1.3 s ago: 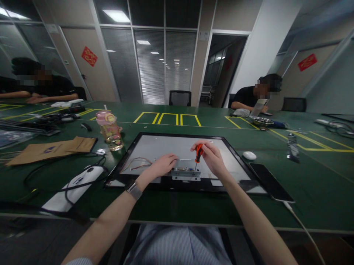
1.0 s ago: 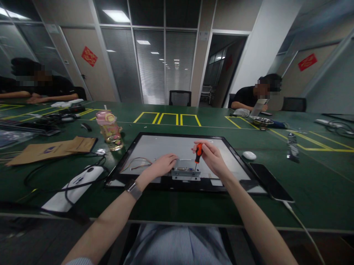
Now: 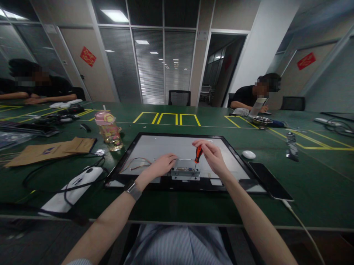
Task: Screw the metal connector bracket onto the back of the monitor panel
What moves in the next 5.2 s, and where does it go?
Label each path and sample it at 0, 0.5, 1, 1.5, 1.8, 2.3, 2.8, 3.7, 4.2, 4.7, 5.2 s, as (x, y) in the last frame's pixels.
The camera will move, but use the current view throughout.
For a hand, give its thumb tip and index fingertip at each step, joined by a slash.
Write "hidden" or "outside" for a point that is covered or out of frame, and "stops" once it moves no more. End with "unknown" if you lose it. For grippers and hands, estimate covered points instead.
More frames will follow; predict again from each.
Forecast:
right hand: (202, 146)/(196, 147) (200, 149)/(197, 150) (200, 147)/(195, 147) (198, 153)/(192, 144) (197, 151)/(195, 143) (199, 147)/(196, 141) (197, 149)/(194, 142) (199, 148)/(195, 141) (200, 147)/(197, 141) (205, 143)/(198, 146) (198, 150)/(196, 149)

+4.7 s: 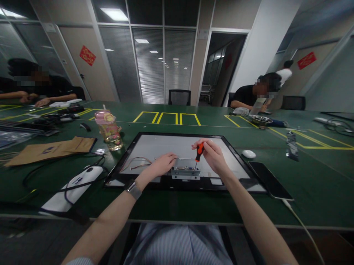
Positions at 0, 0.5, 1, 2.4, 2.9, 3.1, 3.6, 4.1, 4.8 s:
right hand: (205, 143)/(198, 146) (198, 149)/(196, 149) (198, 149)/(196, 147) (201, 149)/(196, 145) (197, 149)/(194, 139) (198, 149)/(194, 140) stops

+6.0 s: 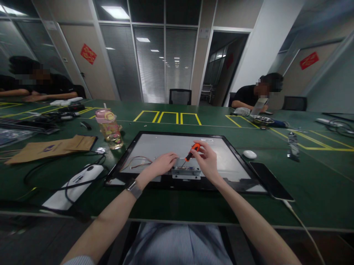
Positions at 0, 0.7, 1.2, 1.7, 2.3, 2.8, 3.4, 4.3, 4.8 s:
orange and black screwdriver: (189, 156) (186, 158) (187, 157) (189, 156) (189, 157) (189, 157) (187, 157) (181, 159) (199, 146)
right hand: (192, 150)/(193, 144) (191, 154)/(188, 152) (193, 151)/(188, 144) (191, 150)/(191, 145) (194, 149)/(190, 147) (192, 151)/(191, 146) (195, 149)/(189, 146) (185, 158)/(181, 154) (209, 139)/(210, 132)

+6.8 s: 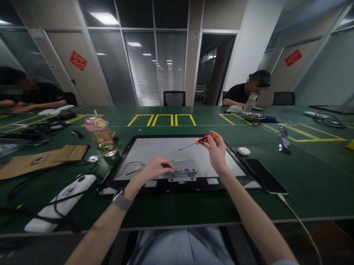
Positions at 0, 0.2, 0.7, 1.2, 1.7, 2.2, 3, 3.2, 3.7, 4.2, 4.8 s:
orange and black screwdriver: (199, 142) (198, 142) (198, 142) (198, 142) (198, 142) (198, 142) (200, 140) (203, 139) (202, 140) (203, 140) (212, 138)
left hand: (173, 170)/(173, 172) (174, 171)/(176, 173) (174, 174)/(174, 179) (171, 174)/(171, 179) (170, 175)/(171, 178) (173, 175)/(173, 179) (174, 174)/(176, 176) (182, 175)/(186, 177) (189, 175)/(190, 177) (189, 175)/(189, 178) (184, 164)/(184, 162)
right hand: (210, 136)/(210, 133) (210, 135)/(210, 133) (210, 135)/(210, 132) (210, 135)/(210, 132) (209, 135)/(210, 132) (209, 135)/(210, 132) (213, 135)/(213, 132) (216, 134)/(217, 133) (214, 135)/(215, 133) (214, 134)/(215, 133) (226, 133)/(229, 130)

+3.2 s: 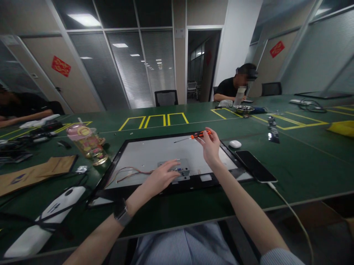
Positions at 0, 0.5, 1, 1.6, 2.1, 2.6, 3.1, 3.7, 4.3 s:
orange and black screwdriver: (194, 137) (193, 138) (193, 138) (202, 135) (189, 151) (187, 153) (186, 153) (185, 155) (181, 157)
left hand: (175, 176)/(180, 177) (182, 175)/(184, 176) (182, 175)/(183, 177) (176, 164)/(176, 162) (166, 176)/(169, 160) stops
right hand: (205, 131)/(206, 129) (203, 132)/(205, 130) (203, 131)/(205, 130) (214, 129)/(218, 126) (190, 141)/(190, 134) (186, 145)/(186, 138) (185, 146)/(185, 139) (185, 147)/(183, 140) (184, 148)/(175, 145)

